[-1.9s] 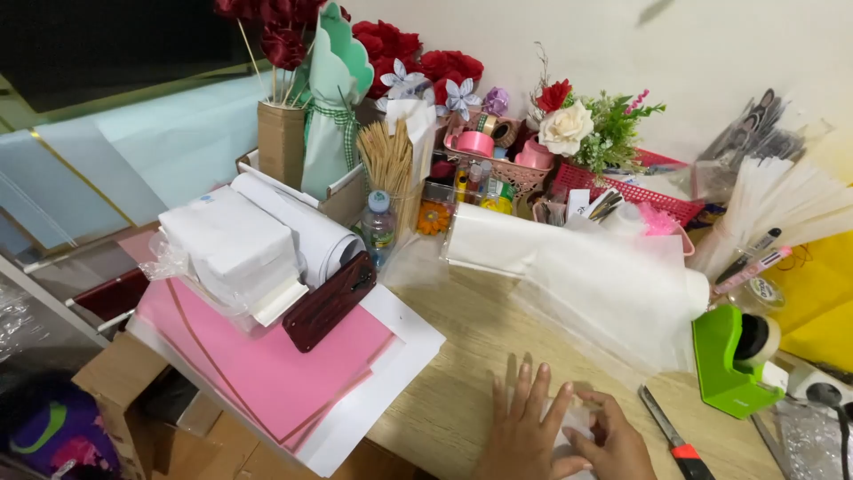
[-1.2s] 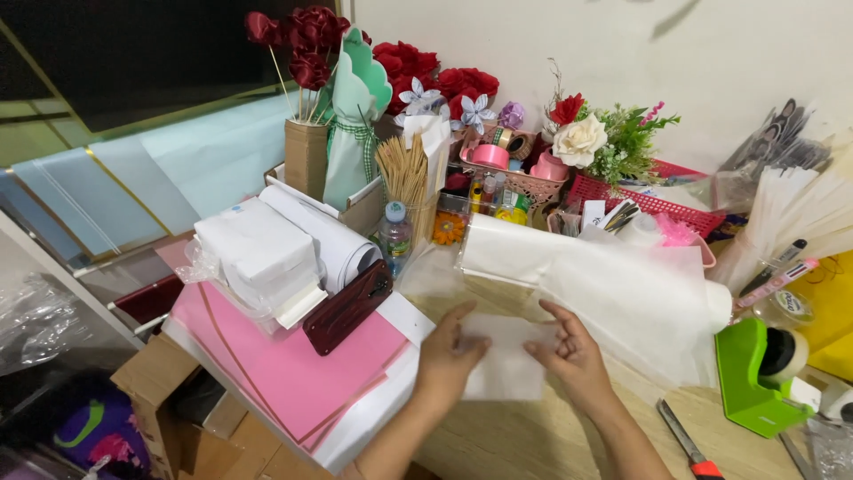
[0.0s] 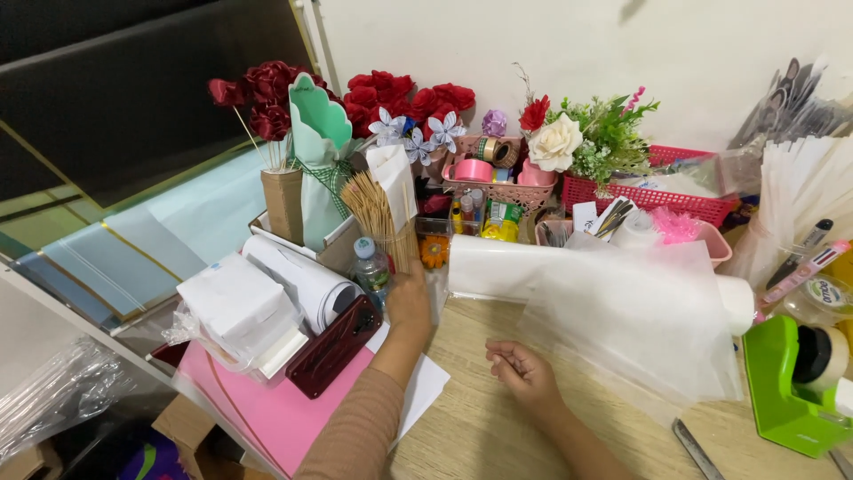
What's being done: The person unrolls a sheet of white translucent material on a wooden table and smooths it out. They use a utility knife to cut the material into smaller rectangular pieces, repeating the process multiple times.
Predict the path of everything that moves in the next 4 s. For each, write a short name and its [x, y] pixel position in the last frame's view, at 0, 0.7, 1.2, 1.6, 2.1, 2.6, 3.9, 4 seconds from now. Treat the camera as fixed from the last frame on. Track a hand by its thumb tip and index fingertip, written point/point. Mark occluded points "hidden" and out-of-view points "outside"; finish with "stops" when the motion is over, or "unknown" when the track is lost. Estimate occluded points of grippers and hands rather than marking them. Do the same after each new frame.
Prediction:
small translucent white paper piece: [435, 293] [437, 295] [432, 294] [435, 296] [430, 299] [436, 296] [420, 307] [420, 307]
translucent white paper sheet: [633, 320] [633, 320] [633, 320] [633, 320] [633, 320] [633, 320] [566, 323] [570, 333]
left hand: [414, 291]/[407, 257] [410, 285]/[416, 279] [408, 283]/[418, 269] [410, 286]/[419, 258] [408, 294]/[407, 279] [421, 304]/[416, 276] [572, 382]/[596, 335] [582, 421]/[624, 383]
right hand: [496, 362]/[489, 348] [496, 361]/[488, 353] [496, 362]/[487, 352] [496, 360]/[489, 349] [499, 363]/[490, 350] [499, 359]/[491, 345] [666, 379]/[672, 349] [673, 393]/[690, 353]

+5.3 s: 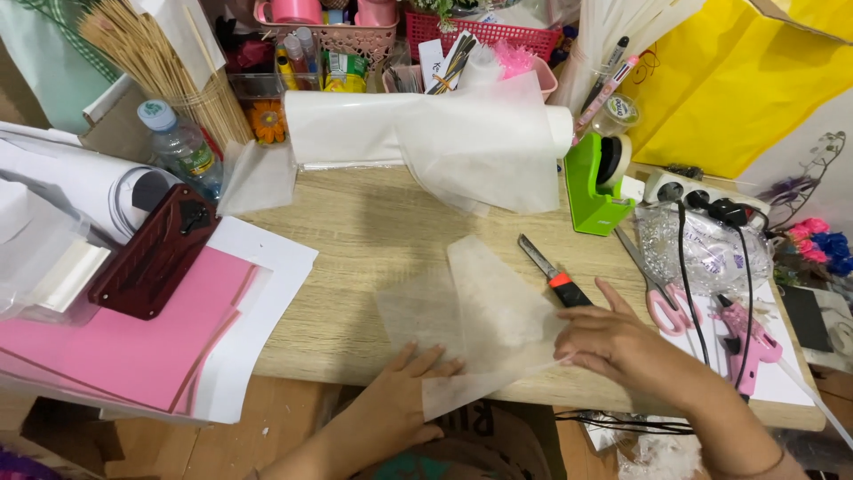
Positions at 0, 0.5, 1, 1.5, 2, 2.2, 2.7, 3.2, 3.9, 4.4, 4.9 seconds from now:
translucent white paper sheet: [473, 324] [464, 312] [469, 335] [475, 329] [467, 304] [464, 315] [450, 309] stops
left hand: [436, 436]/[471, 381] [484, 462]/[502, 345] [508, 470]/[497, 344] [531, 443]/[433, 323] [526, 405]/[491, 302] [519, 407]/[501, 310] [483, 434]/[471, 368] [405, 312]/[400, 291] [424, 290]/[407, 262] stops
right hand: [566, 366]/[565, 361] [561, 329]/[561, 330] [521, 290]/[522, 283] [462, 274]/[464, 270] [504, 295]/[495, 266] [485, 319]/[478, 277] [458, 329]/[463, 278] [454, 340]/[455, 292] [469, 336]/[464, 296] [469, 334]/[463, 295] [465, 343]/[461, 294]

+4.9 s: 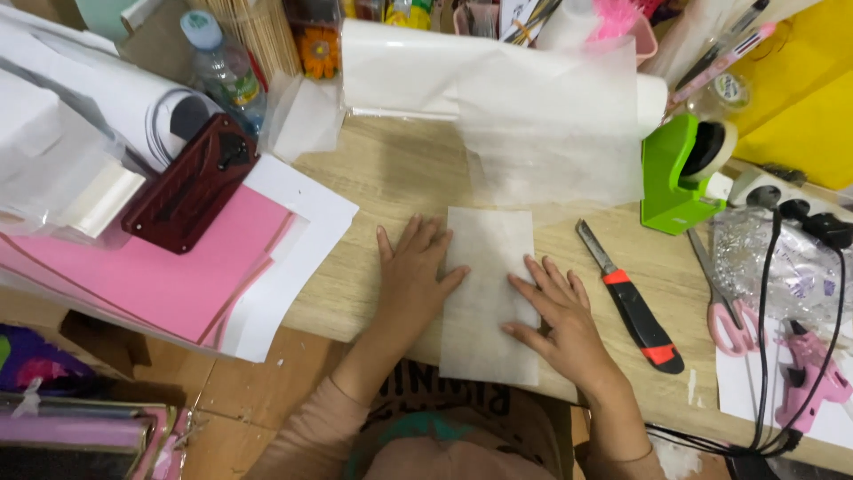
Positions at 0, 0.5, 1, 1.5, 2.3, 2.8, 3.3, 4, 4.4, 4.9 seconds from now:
black and red utility knife: [628, 296] [628, 296] [628, 296] [628, 296] [628, 296] [620, 289] [616, 389] [561, 449] [546, 458] [529, 428]
left hand: [467, 268]/[449, 234] [465, 265]/[447, 234] [464, 269]/[445, 231] [467, 270]/[448, 232] [499, 292]/[486, 247] stops
right hand: [504, 330]/[509, 277] [500, 331]/[506, 277] [502, 333]/[505, 279] [505, 333]/[508, 280] [503, 332]/[508, 279] [617, 320]/[641, 285] [617, 437]/[624, 378] outside/[574, 444] outside/[560, 458] [517, 475]/[539, 430]

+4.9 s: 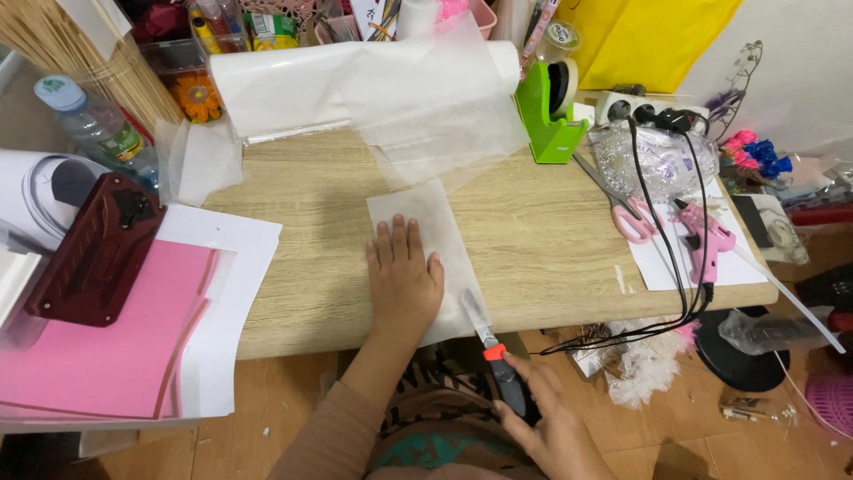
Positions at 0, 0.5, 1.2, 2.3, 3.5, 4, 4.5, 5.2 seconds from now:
black and red utility knife: [501, 365] [500, 349] [522, 361] [512, 331] [493, 294] [491, 286] [490, 279] [510, 281]
left hand: [434, 256]/[411, 221] [435, 257]/[412, 223] [437, 258]/[412, 223] [438, 260]/[414, 224] [468, 268]/[425, 224] [454, 277]/[423, 225] [422, 264]/[426, 226] [450, 268]/[427, 226]
right hand: [500, 404]/[505, 357] [495, 383]/[503, 339] [530, 397]/[524, 354] [523, 364]/[516, 322] [502, 318]/[498, 288] unknown

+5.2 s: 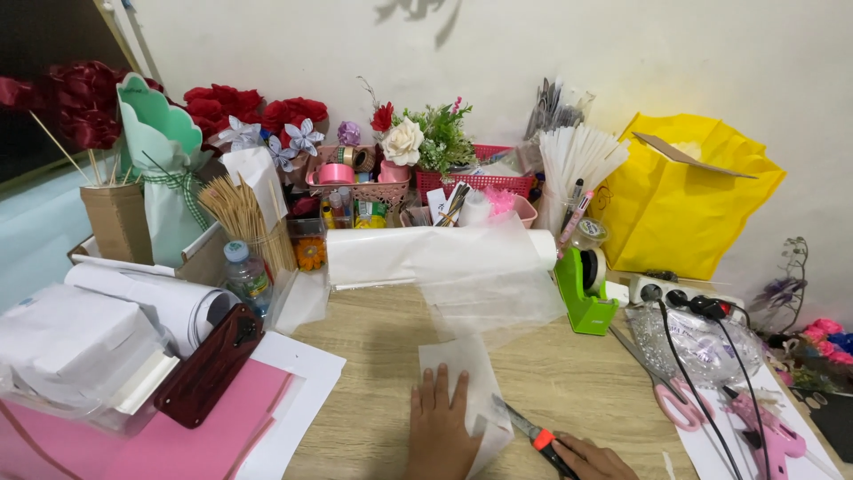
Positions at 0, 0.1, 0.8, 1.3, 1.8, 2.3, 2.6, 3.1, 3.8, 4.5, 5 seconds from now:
translucent white paper sheet: [464, 407] [465, 403] [466, 417] [462, 415] [459, 407] [459, 405] [458, 404] [465, 407] [461, 392] [460, 381] [459, 383]
black and red utility knife: [548, 445] [540, 439] [543, 425] [517, 406] [529, 405] [514, 391] [528, 390] [509, 376] [502, 368] [505, 370] [549, 349]
left hand: [484, 419]/[465, 373] [497, 427]/[465, 370] [504, 428]/[462, 371] [504, 429]/[461, 370] [485, 431]/[460, 368] [501, 426]/[458, 367] [501, 429]/[458, 366] [503, 432]/[459, 366] [506, 430]/[460, 369] [459, 386]/[461, 373] [455, 387]/[460, 373]
right hand: outside/[555, 438] [560, 468]/[549, 435] [558, 456]/[547, 418] [531, 433]/[520, 398] [542, 434]/[533, 400] [527, 416]/[517, 385] [542, 418]/[531, 385] [524, 401]/[513, 370] [517, 393]/[505, 364] [523, 388]/[509, 362] [561, 373]/[551, 344]

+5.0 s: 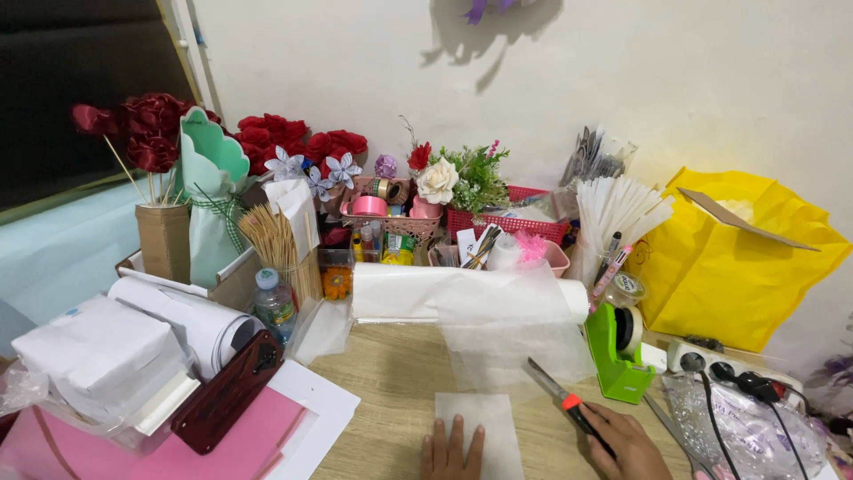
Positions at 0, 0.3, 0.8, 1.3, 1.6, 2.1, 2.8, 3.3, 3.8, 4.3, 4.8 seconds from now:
translucent white paper sheet: [478, 439] [478, 437] outside outside outside outside [470, 474] outside outside outside outside
translucent white paper strip: hidden hidden hidden [482, 463] [483, 463] [485, 425] [506, 335] [501, 351] stops
black and red utility knife: [577, 411] [588, 421] [596, 428] stops
left hand: [473, 442]/[481, 427] [478, 442]/[481, 425] outside/[481, 429] outside/[487, 452] outside/[486, 455] outside/[479, 452] outside/[474, 444] outside/[473, 444] outside/[464, 437] outside/[466, 454] outside
right hand: [589, 440]/[580, 405] [597, 449]/[592, 419] [554, 441]/[545, 413] [489, 417]/[491, 404] [485, 423]/[488, 409] [487, 382]/[483, 363] [558, 307]/[566, 305] [543, 358]/[539, 334] outside outside outside

